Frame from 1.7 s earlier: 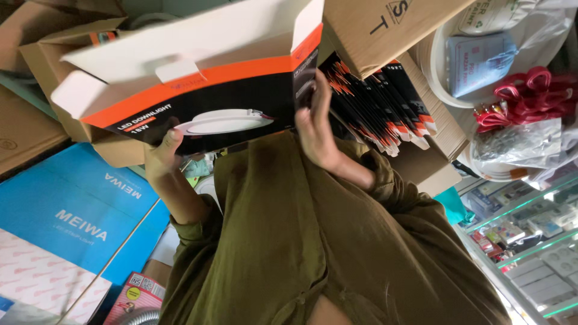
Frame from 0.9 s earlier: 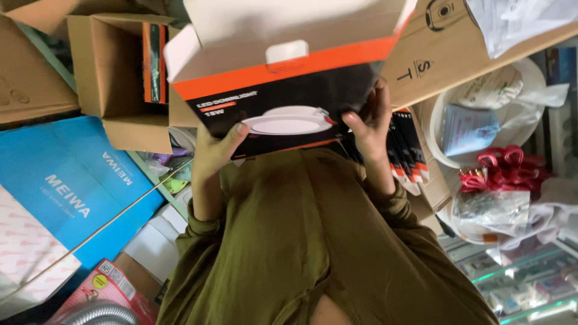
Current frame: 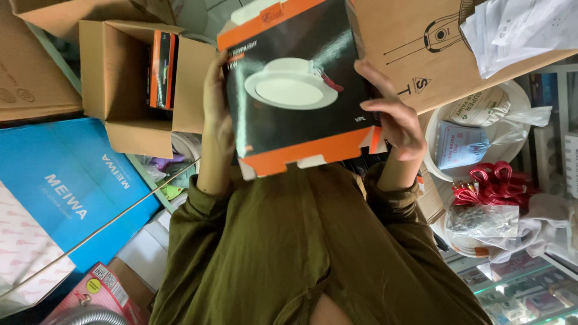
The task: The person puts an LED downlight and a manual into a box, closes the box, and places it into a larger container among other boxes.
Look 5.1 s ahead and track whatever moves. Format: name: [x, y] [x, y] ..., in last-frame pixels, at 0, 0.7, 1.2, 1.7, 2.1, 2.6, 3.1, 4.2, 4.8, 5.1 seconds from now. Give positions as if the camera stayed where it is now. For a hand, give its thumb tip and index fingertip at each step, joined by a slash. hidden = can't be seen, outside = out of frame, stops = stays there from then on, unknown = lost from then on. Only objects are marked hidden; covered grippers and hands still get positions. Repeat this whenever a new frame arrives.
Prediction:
black and orange LED downlight box: [296, 88] [300, 106] [302, 104] [303, 118] [290, 129] [293, 126] [298, 119] [307, 116] [306, 116] [302, 114]
left hand: [223, 54]/[245, 49] [250, 135]/[262, 98] [289, 152]/[301, 114] [240, 130]/[251, 114] [225, 122]/[240, 121] [212, 154]/[228, 91] [247, 129]/[236, 91] [249, 178]/[257, 133] [252, 129]/[231, 123] [259, 134]/[235, 122]
right hand: [401, 155]/[365, 104] [377, 123]/[356, 85] [375, 94]/[374, 82] [415, 110]/[359, 103] [368, 130]/[351, 112] [376, 114]/[361, 106] [361, 120]/[362, 93] [358, 137]/[373, 130] [371, 130]/[412, 81] [362, 116]/[381, 81]

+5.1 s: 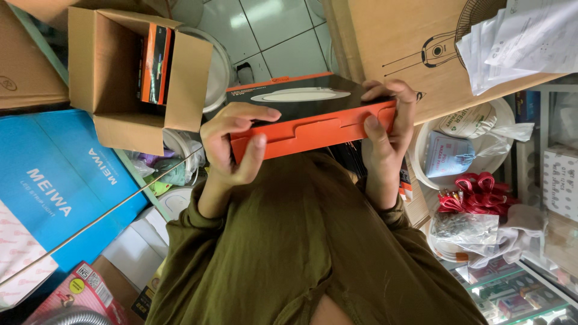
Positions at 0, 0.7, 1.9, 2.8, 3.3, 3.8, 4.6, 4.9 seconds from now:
black and orange LED downlight box: [309, 113] [294, 119] [299, 118] [286, 112] [260, 112] [279, 113] [304, 137] [327, 138]
left hand: [265, 131]/[244, 118] [272, 163]/[236, 162] [280, 158]/[267, 154] [279, 146]/[274, 144] [292, 156]/[294, 169] [244, 139]/[225, 121] [217, 147]/[189, 111] [250, 144]/[216, 117]
right hand: [367, 118]/[386, 84] [374, 126]/[393, 115] [371, 124]/[390, 106] [322, 139]/[331, 106] [313, 147]/[308, 121] [316, 155]/[320, 112] [367, 148]/[393, 131] [375, 148]/[420, 134]

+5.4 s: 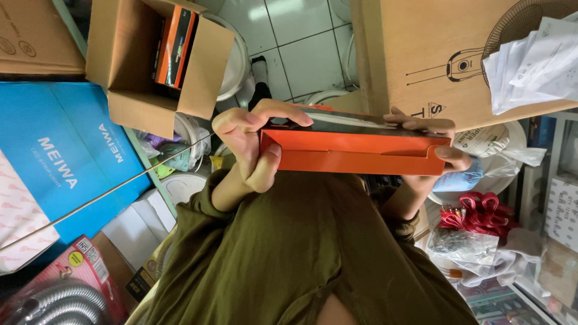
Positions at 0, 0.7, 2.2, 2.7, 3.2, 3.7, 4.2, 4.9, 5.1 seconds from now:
black and orange LED downlight box: [352, 142] [345, 149] [347, 116] [353, 90] [352, 97] [330, 105] [312, 115] [348, 113] [337, 110]
left hand: [272, 144]/[255, 118] [286, 188]/[280, 123] [322, 166]/[310, 112] [289, 103]/[274, 101] [284, 116]/[278, 115] [317, 155]/[314, 106] [300, 119]/[276, 77] [228, 135]/[237, 109] [287, 171]/[291, 139]
right hand: [394, 159]/[438, 145] [387, 168]/[425, 148] [396, 145]/[424, 112] [393, 134]/[427, 122] [389, 136]/[426, 112] [375, 133]/[425, 86] [336, 138]/[360, 116] [400, 123]/[445, 93] [394, 100]/[427, 70]

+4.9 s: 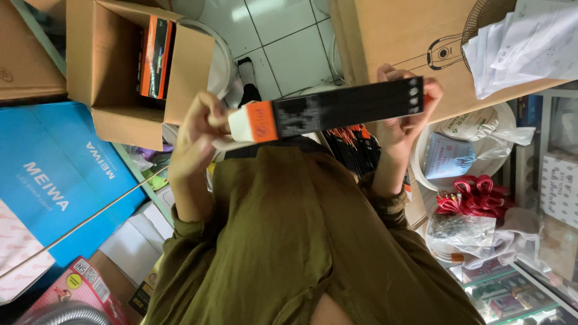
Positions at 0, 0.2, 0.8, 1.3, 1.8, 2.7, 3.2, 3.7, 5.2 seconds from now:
black and orange LED downlight box: [330, 110] [319, 107] [267, 102] [279, 92] [299, 113] [308, 119] [302, 127] [313, 126] [327, 147]
left hand: [208, 142]/[216, 114] [271, 173]/[272, 142] [320, 159]/[331, 150] [319, 165]/[331, 157] [322, 195]/[340, 154] [349, 146]/[348, 130] [359, 147]/[352, 128] [350, 162]/[331, 144] [238, 123]/[247, 87]
right hand: [384, 115]/[425, 82] [377, 92]/[407, 59] [336, 120]/[347, 104] [373, 136]/[386, 116] [347, 132]/[378, 124] [356, 121]/[385, 128] [349, 154]/[376, 148] [366, 173]/[394, 141] [411, 159]/[425, 150]

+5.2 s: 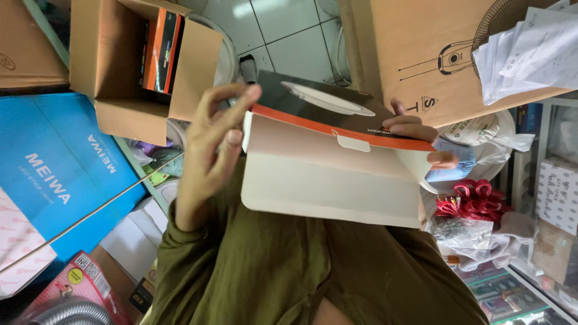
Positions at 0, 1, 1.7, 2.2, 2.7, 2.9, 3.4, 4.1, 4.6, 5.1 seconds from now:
black and orange LED downlight box: [332, 149] [292, 134] [269, 124] [305, 134] [311, 121] [309, 107] [306, 109] [304, 108] [319, 124] [321, 124]
round white LED downlight: hidden hidden hidden hidden outside outside [428, 65] [329, 103] [311, 107] [308, 116]
left hand: [244, 123]/[253, 86] [210, 153]/[241, 96] [186, 98]/[203, 63] [257, 102]/[254, 75] [217, 130]/[243, 64] [224, 122]/[241, 58] [234, 97]/[243, 51] [232, 86]/[245, 42] [241, 130]/[253, 71] [257, 146]/[266, 84]
right hand: [415, 163]/[430, 155] [338, 152]/[338, 129] [378, 164]/[360, 132] [409, 2]/outside outside outside [446, 127]/[518, 104] [385, 139]/[404, 127] [385, 124]/[394, 107] [369, 132]/[370, 122]

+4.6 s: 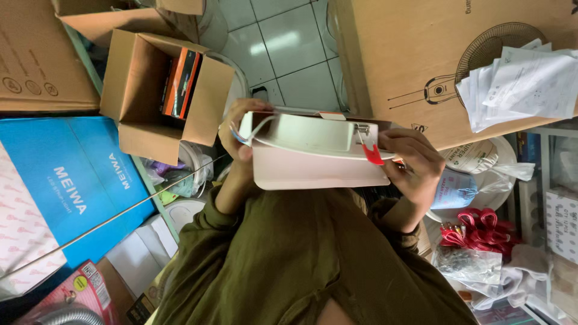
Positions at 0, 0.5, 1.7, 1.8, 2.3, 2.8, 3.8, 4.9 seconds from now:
black and orange LED downlight box: [316, 152] [317, 152] [356, 153] [355, 150] [350, 145] [344, 134] [329, 139] [318, 139]
round white LED downlight: [312, 137] [309, 145] [351, 137] [351, 136] [342, 128] [335, 120] [318, 122] [308, 125]
white paper manual: [533, 83] [533, 83] [500, 80] [497, 82] [492, 75] [444, 167] [398, 155] [328, 141]
left hand: [247, 156]/[260, 107] [260, 169]/[271, 117] [299, 96]/[321, 87] [302, 94]/[319, 87] [306, 95]/[309, 86] [289, 128]/[298, 87] [275, 140]/[286, 94] [264, 150]/[275, 98]
right hand: [380, 153]/[386, 137] [364, 159]/[364, 150] [445, 91]/[462, 83] [444, 97]/[451, 93] [450, 98]/[464, 89] [459, 182]/[489, 163] [462, 142]/[473, 143] [356, 161]/[340, 143]

